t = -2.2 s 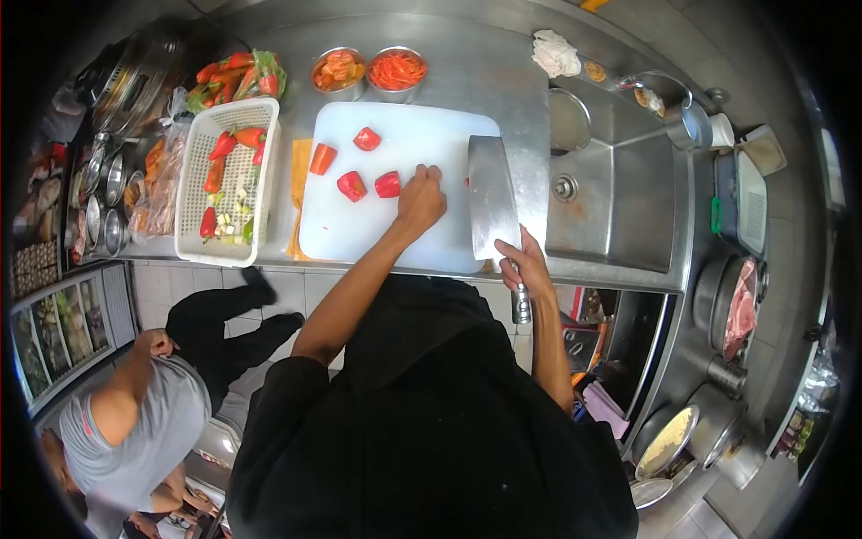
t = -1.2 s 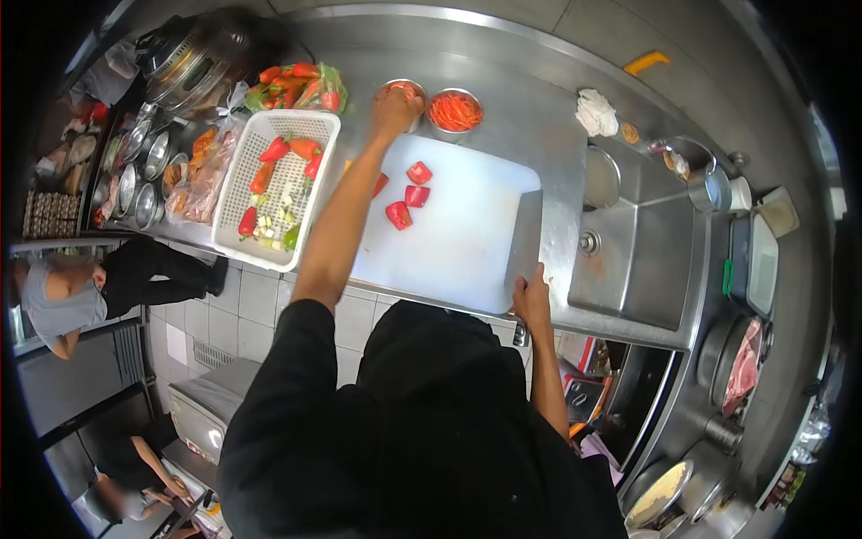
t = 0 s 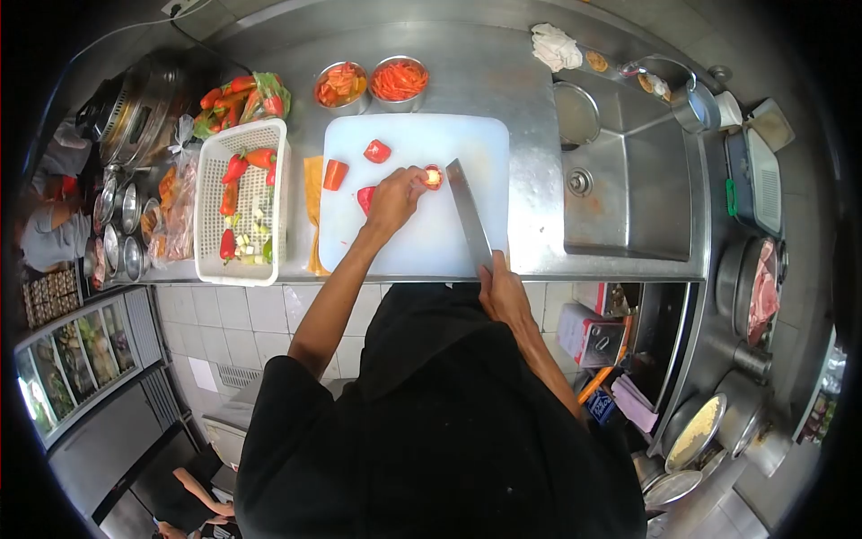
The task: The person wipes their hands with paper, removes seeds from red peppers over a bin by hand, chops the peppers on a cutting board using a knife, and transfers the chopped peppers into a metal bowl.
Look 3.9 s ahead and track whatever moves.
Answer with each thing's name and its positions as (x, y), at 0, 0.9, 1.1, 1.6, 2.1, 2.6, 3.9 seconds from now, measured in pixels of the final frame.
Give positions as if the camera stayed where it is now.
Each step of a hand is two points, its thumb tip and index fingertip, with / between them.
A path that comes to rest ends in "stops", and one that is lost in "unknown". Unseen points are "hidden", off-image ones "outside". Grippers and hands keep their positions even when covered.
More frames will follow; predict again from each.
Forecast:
steel cleaver: (473, 226) (460, 223) (459, 223) (456, 225) (453, 225) (448, 230) (377, 264)
red pepper piece: (431, 177) (418, 171) (418, 169) (420, 167) (418, 169) (408, 172) (253, 416)
left hand: (427, 189)/(422, 175) (427, 176)/(424, 167) (427, 176)/(424, 167) (429, 175)/(424, 164) (429, 176)/(423, 166) (421, 165)/(416, 158) (327, 338)/(305, 329)
right hand: (484, 267)/(491, 258) (477, 264)/(482, 257) (475, 264)/(479, 257) (471, 264)/(477, 258) (465, 269)/(473, 263) (465, 272)/(471, 259) (325, 335)/(300, 327)

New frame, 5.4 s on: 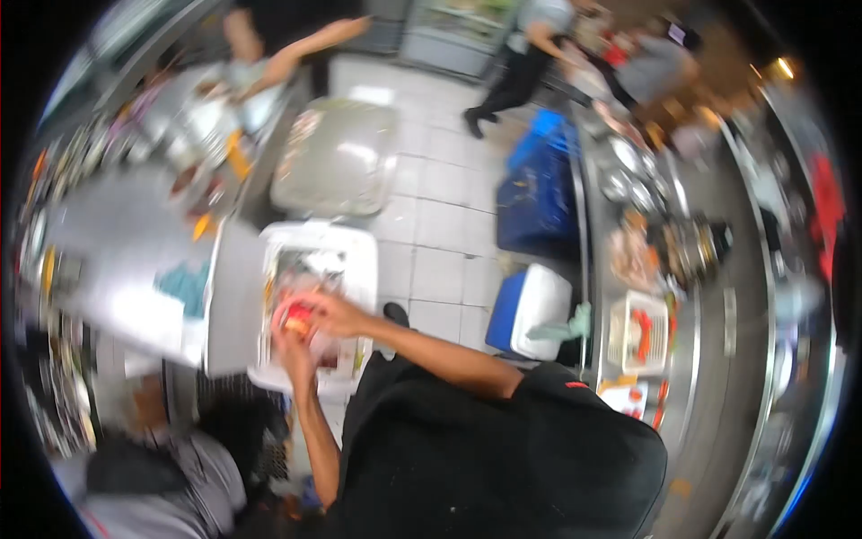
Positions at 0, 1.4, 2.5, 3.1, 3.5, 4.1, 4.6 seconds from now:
red pepper piece: (298, 319) (303, 299) (305, 302) (306, 296) (307, 296) (301, 309) (280, 310)
left hand: (291, 320)/(286, 300) (294, 317)/(278, 293) (299, 316)/(282, 291) (296, 316)/(281, 295) (300, 315)/(290, 291) (281, 303)/(295, 293) (261, 310)/(267, 309)
right hand: (311, 313)/(289, 302) (313, 271)/(310, 274) (306, 291)/(305, 278) (316, 279)/(316, 272) (303, 275)/(304, 265) (288, 300)/(286, 286) (297, 307)/(299, 296)

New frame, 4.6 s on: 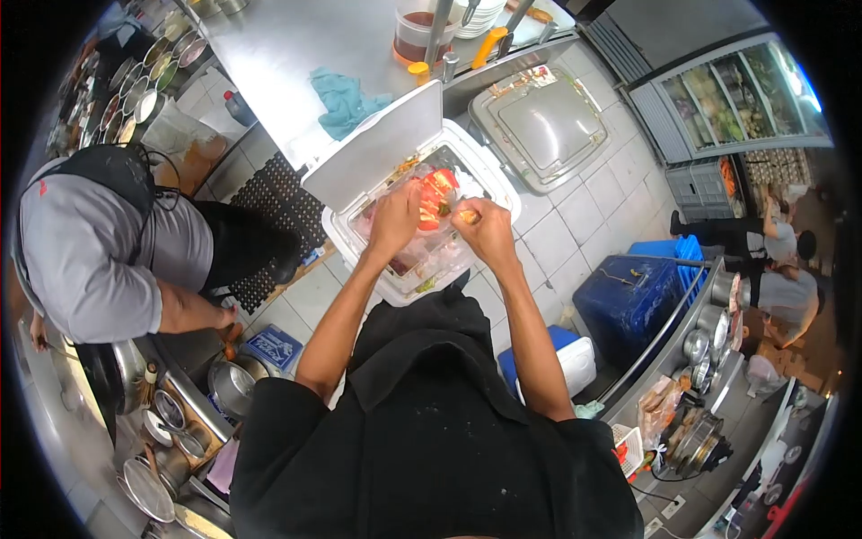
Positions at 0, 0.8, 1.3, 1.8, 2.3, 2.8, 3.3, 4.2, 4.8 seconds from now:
red pepper piece: (434, 198) (438, 196) (449, 213) (435, 197) (426, 185) (436, 201) (417, 192) (429, 203) (423, 214)
left hand: (420, 183)/(421, 186) (426, 186)/(425, 178) (442, 206)/(447, 187) (424, 187)/(428, 177) (419, 175)/(420, 172) (420, 192)/(419, 191) (402, 185)/(404, 186) (412, 193)/(408, 190) (422, 192)/(442, 182)
right hand: (453, 211)/(461, 204) (451, 196)/(458, 187) (459, 185)/(468, 183) (458, 193)/(466, 192) (428, 210)/(427, 203) (425, 229)/(433, 221) (447, 204)/(449, 196) (448, 198)/(447, 187) (448, 208)/(436, 203)

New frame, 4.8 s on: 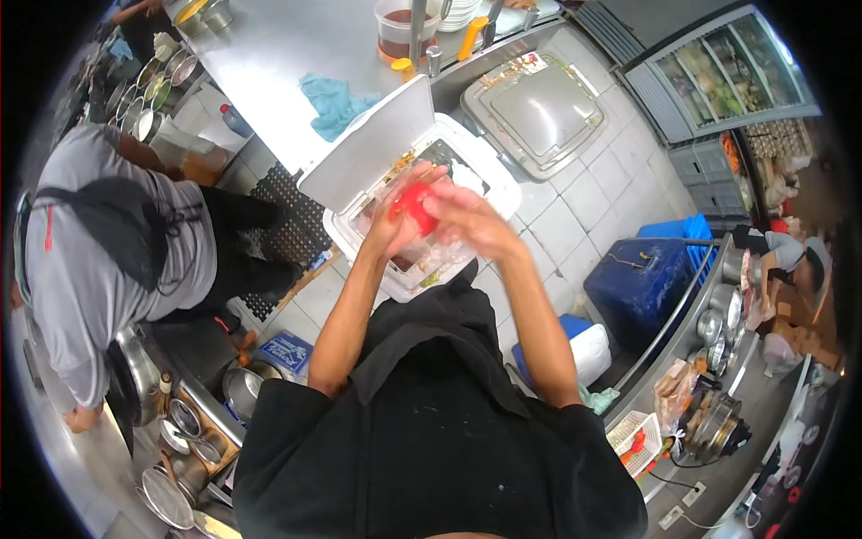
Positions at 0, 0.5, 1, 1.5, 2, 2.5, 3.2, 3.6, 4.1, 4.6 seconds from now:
red pepper piece: (416, 206) (436, 231) (577, 374) (587, 468) stops
red pepper piece: hidden hidden (590, 509) (601, 492) (612, 474) (544, 314) (449, 212) (459, 198) (437, 205) (407, 186)
left hand: (412, 184)/(431, 173) (395, 179)/(447, 176) (477, 237)/(472, 228) (584, 373)/(587, 362) (594, 451)/(603, 437) (535, 297)/(522, 274) (433, 216)/(433, 190) (453, 214)/(447, 184) (441, 212)/(432, 182) (389, 189)/(388, 174)
right hand: (434, 196)/(423, 192) (450, 239)/(446, 245) (592, 380)/(588, 382) (572, 490)/(581, 497) (589, 464)/(603, 455) (538, 313)/(546, 290) (471, 197)/(467, 191) (468, 191)/(474, 183) (445, 179)/(451, 178) (444, 205)/(449, 194)

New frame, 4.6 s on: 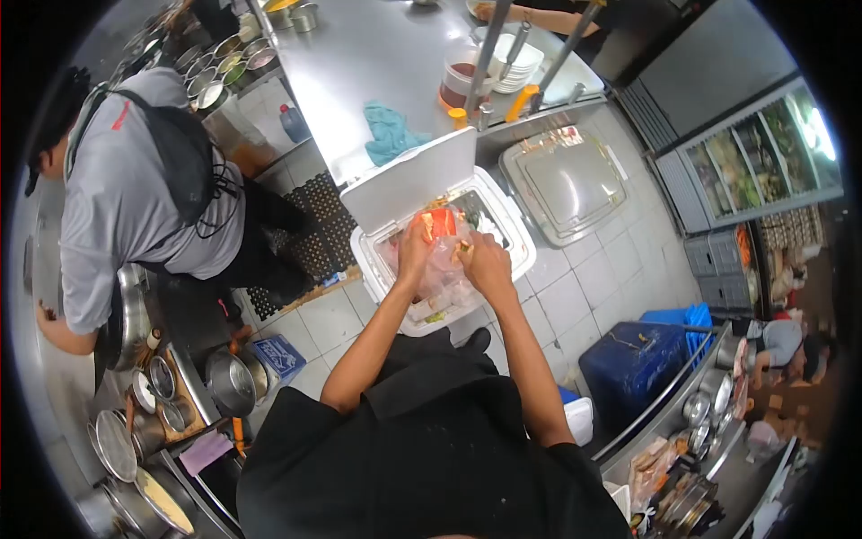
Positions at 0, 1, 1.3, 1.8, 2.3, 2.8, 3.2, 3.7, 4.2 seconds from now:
red pepper piece: (438, 222) (441, 213) (415, 200) (557, 438) (546, 527) (546, 527) (546, 527) (546, 527) hidden
orange-red pepper piece: outside outside outside outside outside (574, 497) (544, 346) (503, 257) (485, 234)
left hand: (421, 220)/(423, 208) (420, 203)/(428, 195) (406, 198)/(410, 186) (554, 392)/(558, 376) (549, 477)/(555, 465) (572, 501)/(588, 487) (550, 334)/(556, 321) (504, 266)/(511, 238) (493, 232)/(506, 230)
right hand: (467, 245)/(473, 237) (448, 239)/(454, 233) (457, 241)/(458, 230) (564, 452)/(569, 445) outside (569, 503)/(597, 500) (559, 363)/(579, 344) (511, 278)/(514, 259) (494, 251)/(491, 251)

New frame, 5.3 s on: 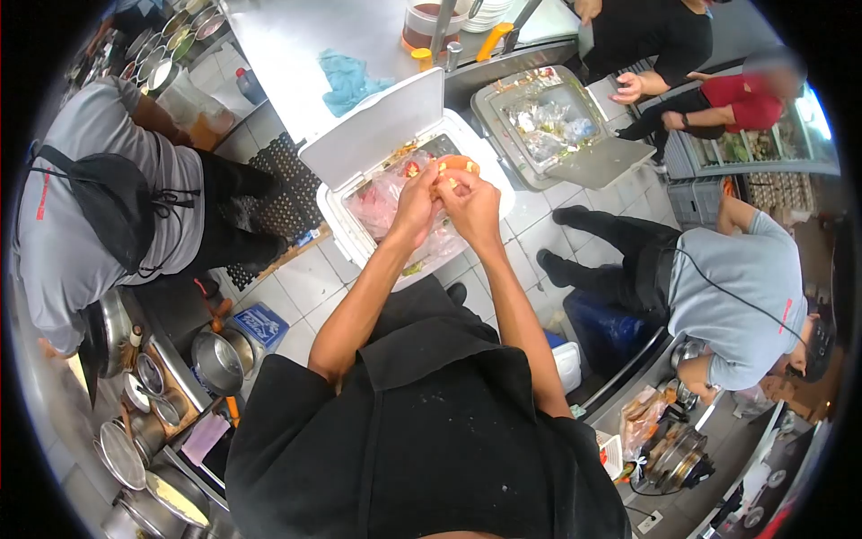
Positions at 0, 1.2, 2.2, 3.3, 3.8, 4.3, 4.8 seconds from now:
orange-red pepper piece: (455, 170) (423, 172) (440, 174) (417, 177) (440, 193) (418, 175) (429, 187)
left hand: (431, 160)/(452, 158) (402, 161)/(422, 145) (416, 169)/(429, 156) (414, 178)/(411, 156) (429, 198)/(429, 165) (405, 179)/(412, 156) (424, 174)/(426, 165)
right hand: (442, 178)/(444, 173) (414, 190)/(417, 178) (420, 198)/(422, 186) (428, 195)/(432, 180) (439, 184)/(441, 179) (453, 198)/(461, 189) (453, 174)/(455, 160)

